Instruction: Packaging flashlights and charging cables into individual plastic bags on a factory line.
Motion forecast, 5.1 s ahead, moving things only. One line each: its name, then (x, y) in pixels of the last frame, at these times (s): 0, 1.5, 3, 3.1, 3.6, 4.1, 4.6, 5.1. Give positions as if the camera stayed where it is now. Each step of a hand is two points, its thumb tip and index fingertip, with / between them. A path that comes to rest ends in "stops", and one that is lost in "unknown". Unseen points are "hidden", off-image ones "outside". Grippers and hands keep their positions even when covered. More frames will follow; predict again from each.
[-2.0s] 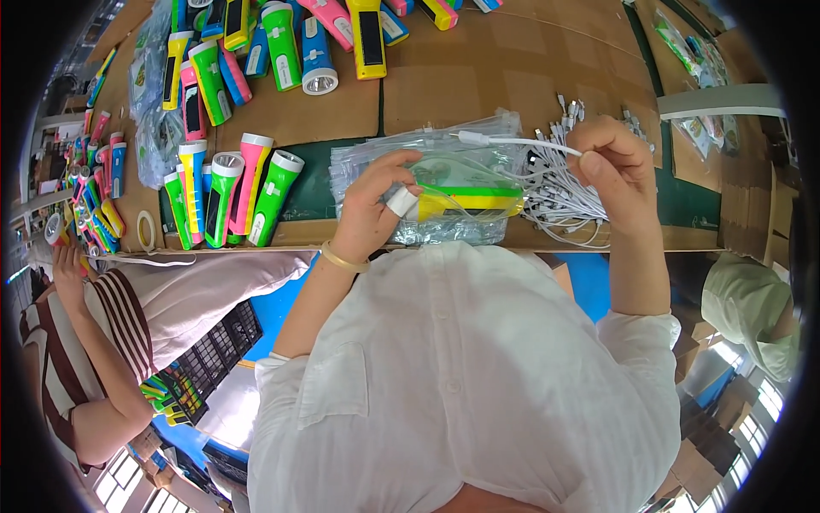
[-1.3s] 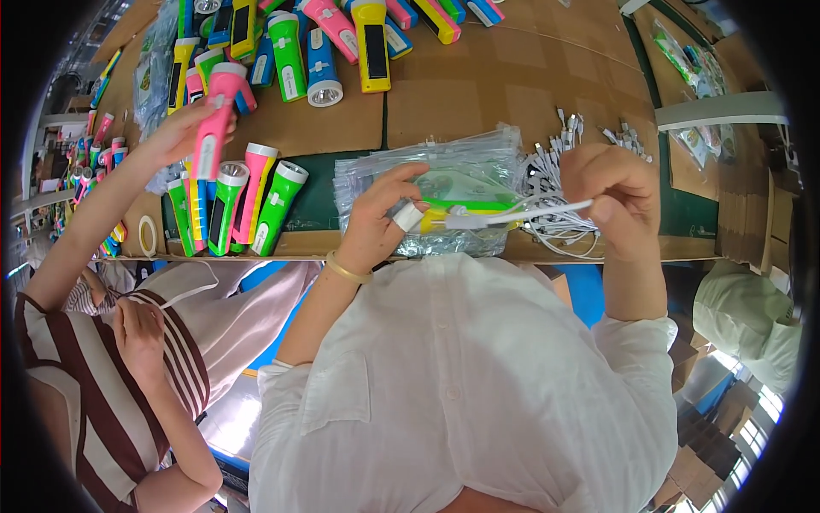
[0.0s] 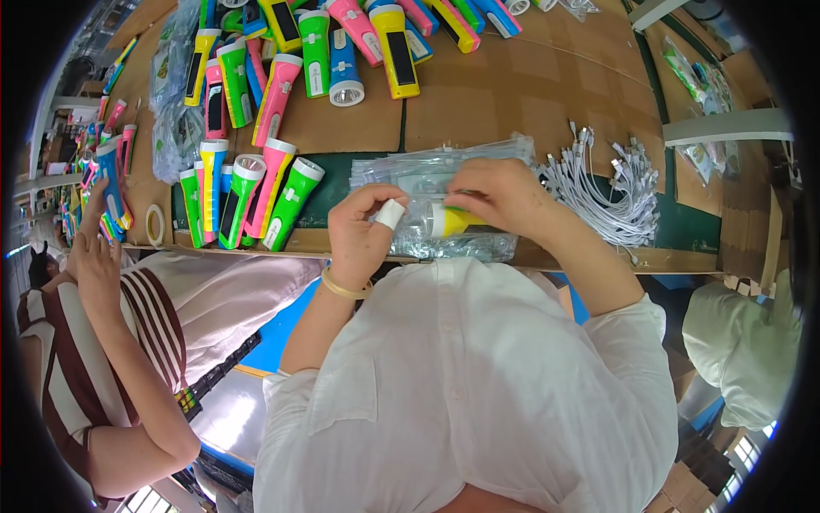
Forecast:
yellow and pink flashlight: (396, 54) (396, 54) (483, 188) (481, 204) (474, 214) (475, 216) (476, 216) (459, 217)
clear plastic bag: hidden (443, 203) (477, 228) (476, 231) (475, 211) (477, 209) (478, 205) (457, 216)
white charging cable: hidden hidden hidden hidden hidden (655, 134) (526, 178) hidden
left hand: (401, 204)/(402, 197) (405, 189)/(406, 176) (435, 220)/(440, 214) (429, 228)/(432, 222) (425, 201)/(420, 194) (428, 203)/(423, 195) (428, 211)/(422, 202) (409, 211)/(407, 200)
right hand: (457, 204)/(462, 193) (439, 188)/(419, 172) (493, 218)/(491, 187) (507, 225)/(500, 198) (560, 173)/(561, 166) (660, 163)/(654, 159) (553, 184)/(557, 190) (455, 213)/(457, 196)

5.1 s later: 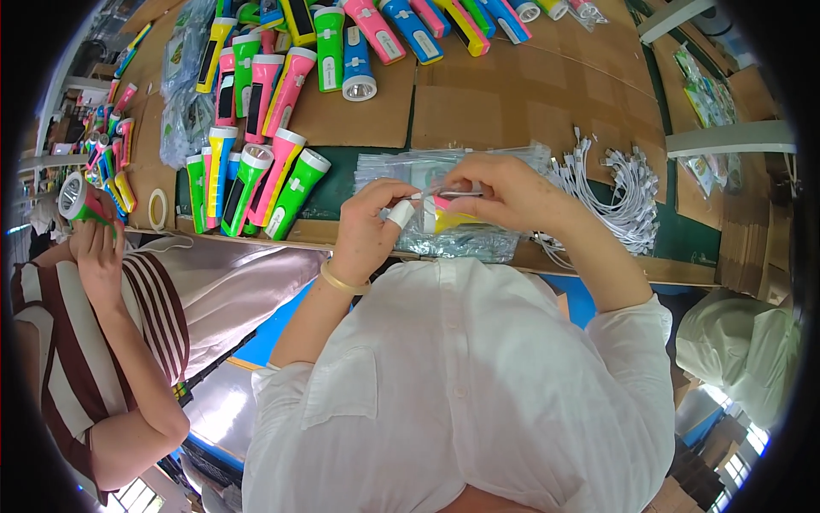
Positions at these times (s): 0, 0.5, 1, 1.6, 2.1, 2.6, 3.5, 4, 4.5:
yellow and pink flashlight: (461, 212) (474, 209) (701, 89) (691, 102) stops
clear plastic bag: (459, 212) (461, 206) (707, 89) hidden hidden hidden hidden hidden hidden
blue and pink flashlight: (506, 18) (506, 18) (506, 18) (506, 18) (506, 18) (506, 18) (489, 2) (523, 101) (504, 145)
clear plastic bag: hidden hidden hidden (464, 198) (440, 202) (448, 207) (466, 197) (477, 203) (479, 222)
left hand: (412, 204)/(410, 193) (391, 195)/(391, 188) (460, 173)/(462, 165) (447, 175)/(453, 158) (424, 178)/(427, 163) (418, 180)/(426, 165) (455, 227)/(468, 224) (443, 220)/(449, 212) (446, 218)/(453, 212)
right hand: (457, 208)/(460, 192) (527, 189)/(527, 182) (688, 96)/(695, 88) (484, 167)/(484, 160) (459, 174)/(449, 167) (461, 182)/(449, 173) (500, 24)/outside (536, 116)/(539, 89) (496, 182)/(495, 128)

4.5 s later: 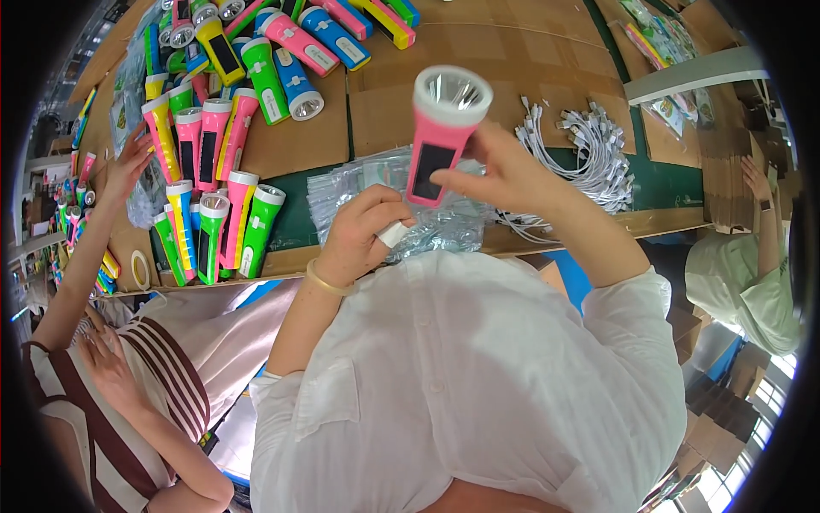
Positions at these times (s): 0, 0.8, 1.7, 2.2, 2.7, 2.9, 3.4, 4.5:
blue and pink flashlight: (441, 139) (455, 210) (450, 213) (441, 216) (436, 219) (435, 220) (425, 219) (444, 189)
clear plastic bag: (436, 221) (448, 210) (449, 208) (443, 208) (442, 209) (442, 208) (435, 206) (443, 182)
white charging cable: hidden hidden (610, 90) (577, 57) (514, 150) (508, 155) (462, 196) hidden
white charging cable: hidden hidden (564, 126) (432, 156) stops
left hand: (402, 223)/(406, 217) (393, 211)/(387, 204) (396, 217)/(389, 207) (398, 217)/(391, 209) (397, 221)/(390, 212) (396, 222)/(389, 213) (389, 218)/(379, 204) (367, 193)/(370, 191)
right hand: (440, 179)/(429, 122) (537, 166)/(538, 158) (632, 90)/(625, 100) (607, 73)/(603, 76) (531, 151)/(537, 164) (531, 159)/(538, 168) (483, 205)/(497, 204) (523, 150)/(519, 154)

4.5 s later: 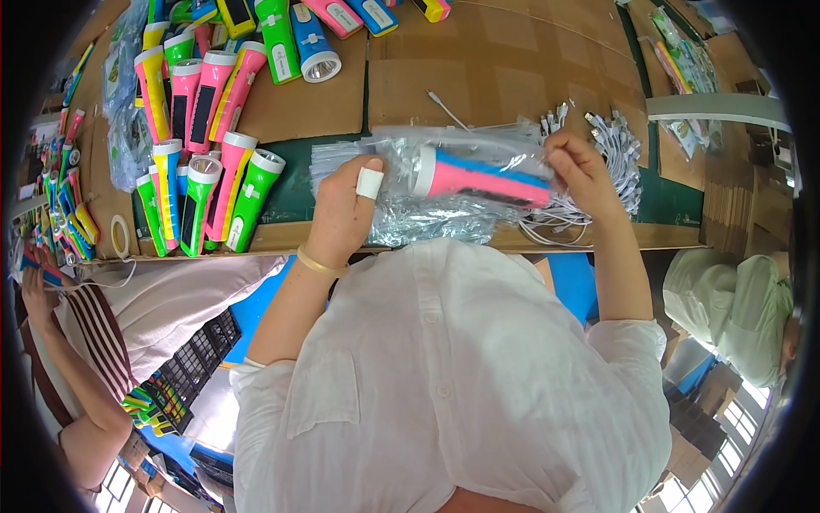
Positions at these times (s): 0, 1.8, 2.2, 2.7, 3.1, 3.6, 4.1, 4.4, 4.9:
yellow and pink flashlight: (433, 8) (433, 8) (433, 8) outside (464, 154) (474, 202) (472, 202) (472, 201) (445, 208)
clear plastic bag: hidden (440, 181) (428, 167) (447, 183) (477, 205) (494, 207) (489, 194) (486, 192) (450, 211)
white charging cable: hidden hidden hidden hidden hidden hidden (565, 99) (513, 172) hidden
left hand: (380, 170)/(382, 168) (390, 173)/(389, 156) (390, 179)/(395, 167) (429, 203)/(435, 200) (420, 192)/(421, 186) (419, 202)/(418, 193) (410, 196)/(404, 186) (411, 199)/(403, 187) (386, 197)/(382, 185)
right hand: (551, 149)/(545, 152) (426, 167)/(413, 158) (462, 86)/(459, 66) (434, 24)/(438, 0) (482, 193)/(473, 149) (494, 166)/(493, 147) (601, 130)/(595, 144) (542, 166)/(554, 183) (440, 195)/(449, 186)

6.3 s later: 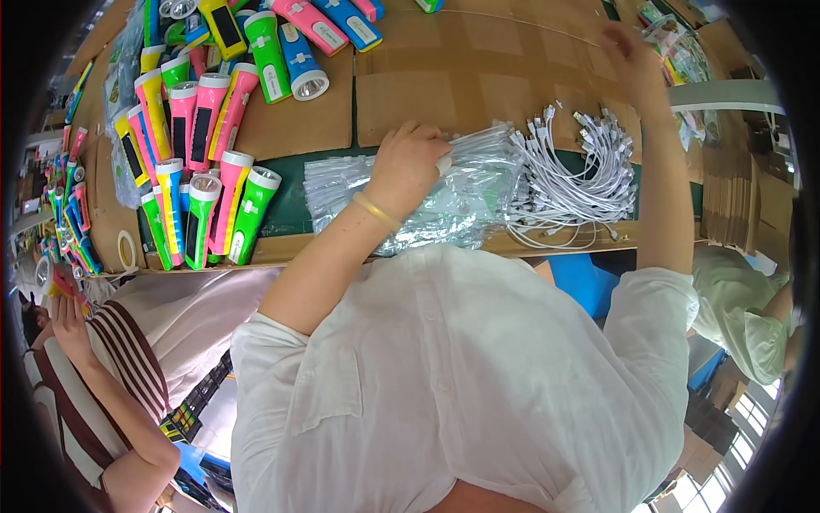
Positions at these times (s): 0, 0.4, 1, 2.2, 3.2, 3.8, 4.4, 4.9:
blue and yellow flashlight: (350, 21) (350, 21) (350, 21) (466, 104) (472, 201) (469, 206) (467, 204) (461, 206)
clear plastic bag: (451, 192) (445, 194) (426, 195) (439, 201) (460, 202) stops
white charging cable: hidden hidden hidden hidden hidden (576, 146) (624, 101) (488, 185)
left hand: (440, 163)/(442, 154) (428, 169)/(434, 160) (379, 183)/(379, 166) (409, 204)/(416, 197) (407, 201)/(403, 192) (408, 203)/(401, 193) (406, 202)/(404, 192) (405, 202)/(396, 190)
right hand: (600, 40)/(602, 31) (452, 165)/(451, 158) (422, 173)/(408, 164) (445, 153)/(439, 117) (559, 180)/(561, 172) (610, 157)/(603, 164) (684, 150)/(666, 131) (516, 188)/(527, 193)

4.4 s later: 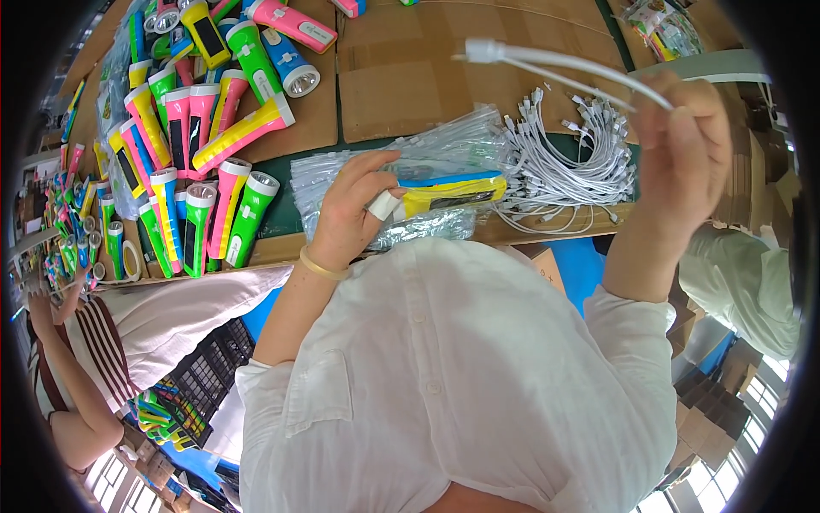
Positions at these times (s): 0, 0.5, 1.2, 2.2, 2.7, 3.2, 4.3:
blue and yellow flashlight: (448, 192) (444, 194) (419, 207) (546, 31) (657, 45) stops
clear plastic bag: (446, 185) (443, 184) (415, 208) (556, 26) (658, 41) stops
white charging cable: (602, 71) (476, 173) hidden hidden hidden hidden hidden
clear plastic bag: hidden hidden hidden hidden (434, 185) (431, 192) (411, 207)
left hand: (394, 195)/(390, 186) (393, 195)/(382, 184) (375, 204)/(378, 191) (389, 162)/(390, 150) (407, 173)/(406, 162) (400, 179)/(407, 167) (370, 196)/(369, 185)
right hand: (672, 116)/(651, 98) (505, 174)/(517, 179) (428, 193)/(424, 180) (600, 40)/(594, 43) (453, 146)/(445, 130) (437, 172)/(434, 160) (405, 190)/(383, 180)

